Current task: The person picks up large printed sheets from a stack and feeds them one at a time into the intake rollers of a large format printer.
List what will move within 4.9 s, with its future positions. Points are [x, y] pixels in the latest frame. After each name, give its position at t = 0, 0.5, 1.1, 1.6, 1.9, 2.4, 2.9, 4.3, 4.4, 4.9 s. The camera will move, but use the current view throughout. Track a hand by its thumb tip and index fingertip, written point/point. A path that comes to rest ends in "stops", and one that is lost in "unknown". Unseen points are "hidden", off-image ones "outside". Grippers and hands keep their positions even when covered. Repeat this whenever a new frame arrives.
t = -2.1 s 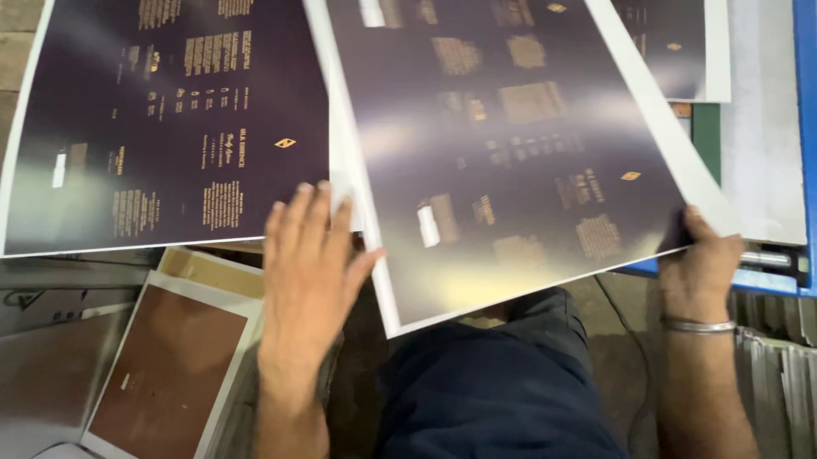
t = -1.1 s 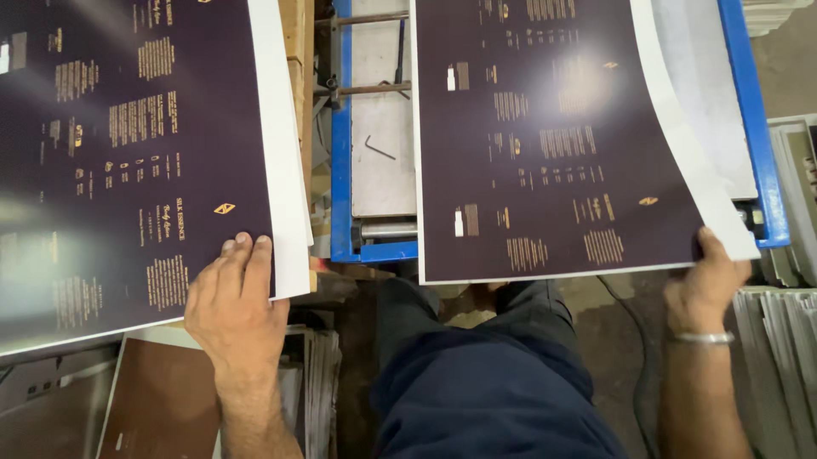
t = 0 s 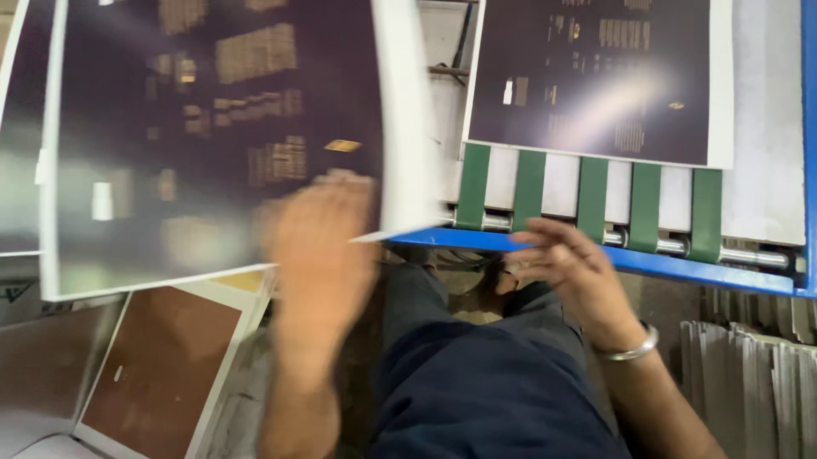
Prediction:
purple printed sheet: [230, 89] [429, 124] [612, 128] [623, 119] [616, 86] [591, 54] [591, 54] hidden hidden hidden
purple printed sheet: [23, 115] [23, 115] [167, 78] [183, 79] [179, 73] [133, 87] [327, 113] [646, 95] [639, 90] [564, 49]
purple printed sheet: hidden hidden hidden hidden hidden [297, 168] [297, 168] [187, 62] [187, 62] [138, 79]
left hand: [363, 225]/[358, 181] [416, 278]/[384, 219] [313, 226]/[306, 194] [313, 219]/[301, 200] [316, 216]/[303, 197] [237, 198]/[228, 160] [482, 288]/[461, 220] [314, 208]/[308, 190] [316, 210]/[309, 190] [306, 236]/[298, 187]
right hand: [556, 250]/[533, 224] [648, 207]/[656, 183] [747, 279]/[763, 261] [737, 262]/[752, 243] [716, 218]/[728, 208] [655, 222]/[644, 217] [563, 211]/[555, 197] [740, 239]/[753, 220] [735, 228]/[748, 211] [690, 228]/[680, 225]

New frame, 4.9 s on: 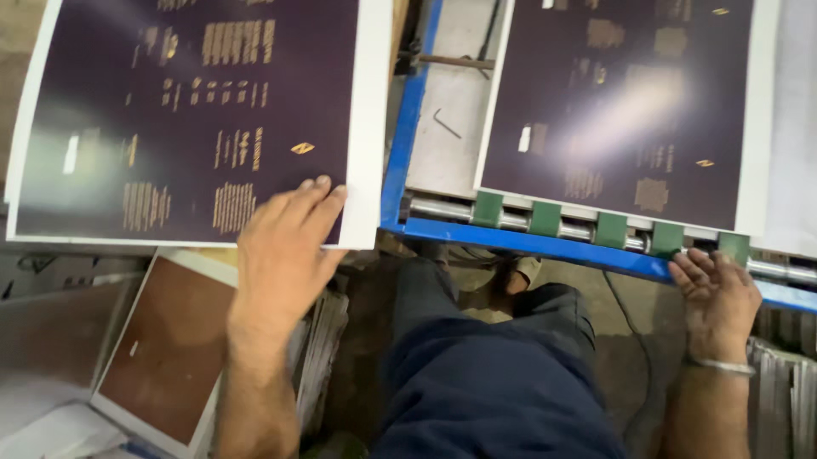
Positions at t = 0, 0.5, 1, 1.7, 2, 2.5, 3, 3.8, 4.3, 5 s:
purple printed sheet: [198, 77] [343, 94] [567, 108] [626, 180] [641, 146] [634, 94] [622, 61] hidden hidden hidden
purple printed sheet: hidden [83, 104] [83, 104] [223, 57] [235, 57] [211, 60] [262, 92] [634, 106] [627, 184] [629, 108]
purple printed sheet: hidden hidden hidden hidden hidden hidden [33, 113] [191, 60] [215, 56] [215, 69]
left hand: [338, 236]/[334, 188] [464, 253]/[469, 202] [383, 250]/[348, 196] [328, 211]/[321, 181] [323, 208]/[326, 190] [320, 226]/[315, 171] [392, 230]/[392, 178] [340, 212]/[328, 174] [327, 210]/[317, 171] [311, 223]/[319, 184]
right hand: [722, 256]/[711, 252] [530, 275]/[502, 238] [724, 230]/[748, 200] [742, 329]/[771, 312] [755, 291]/[777, 275] [735, 247]/[713, 239] [592, 243]/[571, 221] [769, 247]/[797, 220] [747, 344]/[773, 327] [728, 244]/[732, 229]

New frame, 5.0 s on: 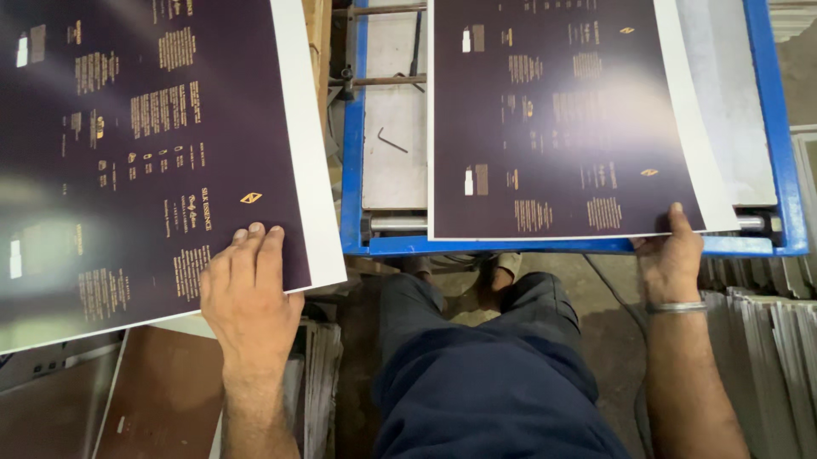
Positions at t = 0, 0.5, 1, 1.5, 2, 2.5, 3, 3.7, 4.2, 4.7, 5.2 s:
purple printed sheet: [566, 96] [541, 72] [541, 72] hidden hidden hidden hidden hidden hidden hidden hidden
purple printed sheet: [147, 140] [151, 158] [338, 170] [555, 119] [567, 170] [577, 115] [538, 83] [538, 83] hidden hidden hidden
purple printed sheet: hidden outside outside [108, 132] [137, 114] [137, 116] [73, 139] [308, 189] [572, 123] [578, 157] [565, 94]
purple printed sheet: hidden hidden hidden hidden hidden hidden [258, 207] [258, 207] [86, 116] [113, 90] [109, 98]
left hand: [275, 269]/[274, 230] [320, 245]/[312, 206] [404, 279]/[365, 226] [297, 238]/[280, 210] [304, 259]/[278, 219] [284, 238]/[272, 221] [218, 213]/[204, 183] [462, 283]/[446, 231] [270, 217]/[257, 196] [264, 213]/[250, 184] [261, 229]/[259, 190]
right hand: [681, 205]/[683, 190] [588, 222]/[568, 211] [597, 201]/[602, 176] [722, 217]/[741, 194] [717, 298]/[730, 283] [706, 212]/[720, 192] [665, 205]/[650, 199] [545, 204]/[539, 177] [722, 212]/[743, 185] [727, 287]/[747, 271] [715, 192]/[721, 178]

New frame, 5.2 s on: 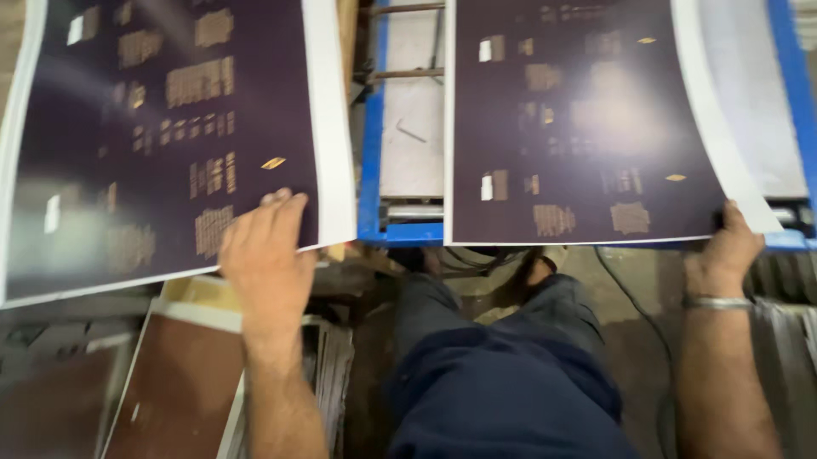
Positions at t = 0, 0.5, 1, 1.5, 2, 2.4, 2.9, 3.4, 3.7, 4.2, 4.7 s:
purple printed sheet: [587, 102] [495, 101] [495, 101] hidden hidden hidden hidden hidden hidden hidden hidden
purple printed sheet: [172, 112] [120, 138] [373, 132] [573, 97] [584, 163] [576, 135] [530, 154] [530, 154] [530, 154] hidden hidden
purple printed sheet: hidden [275, 184] [275, 184] [140, 115] [165, 104] [163, 116] [133, 148] [124, 199] [290, 179] [525, 134] [590, 157]
purple printed sheet: hidden hidden hidden hidden hidden hidden hidden [282, 218] [282, 218] [282, 218] [163, 136]
left hand: [297, 233]/[298, 196] [223, 212]/[214, 182] [441, 267]/[414, 216] [316, 225]/[306, 189] [308, 222]/[286, 192] [296, 216]/[286, 200] [301, 237]/[271, 203] [246, 239]/[241, 201] [440, 269]/[430, 224] [340, 257]/[297, 213] [292, 242]/[281, 223]
right hand: [733, 198]/[739, 184] [637, 218]/[622, 214] [605, 193]/[608, 178] [728, 194]/[746, 175] [734, 296]/[752, 276] [729, 237]/[746, 214] [720, 212]/[696, 209] [627, 239]/[615, 232] [517, 292]/[482, 257] [707, 210]/[723, 181] [742, 289]/[758, 263]

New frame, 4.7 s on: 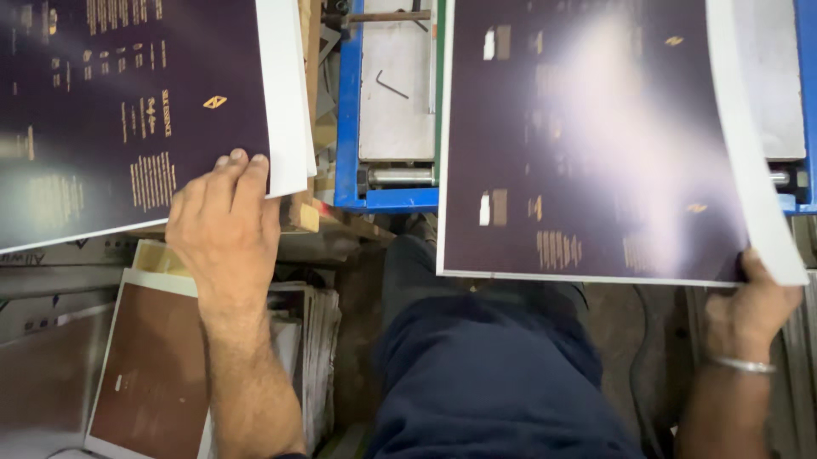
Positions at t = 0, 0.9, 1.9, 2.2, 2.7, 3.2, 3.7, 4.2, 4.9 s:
purple printed sheet: [600, 108] [576, 29] outside hidden hidden hidden hidden hidden hidden
purple printed sheet: [115, 45] [85, 53] [474, 62] [592, 54] [578, 135] [582, 58] outside outside hidden
purple printed sheet: hidden hidden [52, 99] [83, 57] [104, 43] [111, 52] [114, 65] [256, 79] [580, 51]
purple printed sheet: hidden hidden hidden hidden hidden hidden hidden outside [81, 33]
left hand: [272, 182]/[258, 159] [265, 195]/[248, 163] [347, 196]/[296, 141] [295, 166]/[269, 128] [285, 186]/[257, 147] [281, 187]/[264, 163] [254, 205]/[229, 166] [480, 256]/[453, 187] [280, 180]/[260, 145]
right hand: [746, 252]/[767, 225] [709, 175]/[694, 170] [700, 144]/[698, 120] [758, 171]/[744, 147] [733, 280]/[756, 252] [724, 185]/[741, 165] [681, 196]/[666, 194] [504, 236]/[474, 211] [741, 184]/[765, 156]

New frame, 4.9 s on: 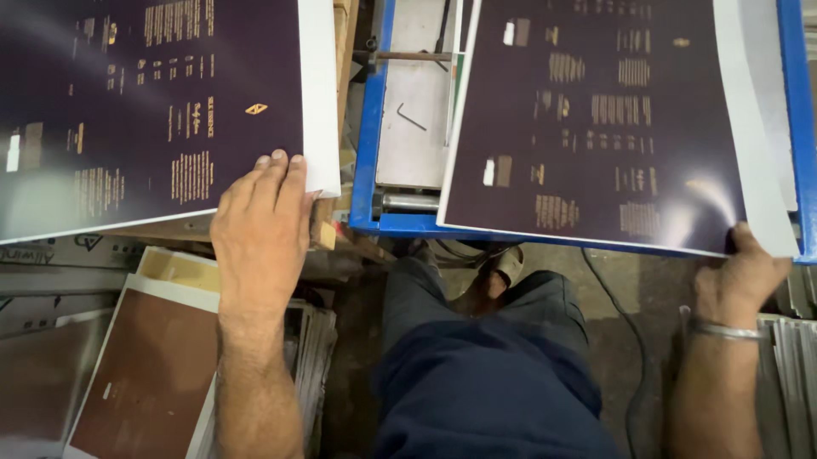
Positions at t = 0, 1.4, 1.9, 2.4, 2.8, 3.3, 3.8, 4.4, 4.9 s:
purple printed sheet: [606, 102] [566, 53] [566, 53] hidden hidden hidden hidden hidden hidden
purple printed sheet: [153, 51] [126, 71] [343, 73] [600, 83] [603, 128] [604, 155] [589, 89] [602, 16] [602, 16]
purple printed sheet: hidden [305, 166] [305, 166] [138, 50] [150, 48] [172, 51] [165, 62] [317, 86] [557, 110]
left hand: [310, 195]/[296, 161] [235, 181]/[235, 141] [499, 273]/[487, 204] [326, 175]/[310, 135] [311, 193]/[310, 158] [296, 208]/[284, 177] [232, 195]/[227, 165] [477, 260]/[464, 207] [389, 226]/[362, 186]
right hand: [737, 227]/[760, 202] [688, 227]/[678, 224] [544, 210]/[541, 179] [736, 209]/[740, 191] [721, 265]/[743, 246] [728, 294]/[752, 274] [709, 222]/[694, 216] [520, 246]/[495, 221] [695, 225]/[716, 205]

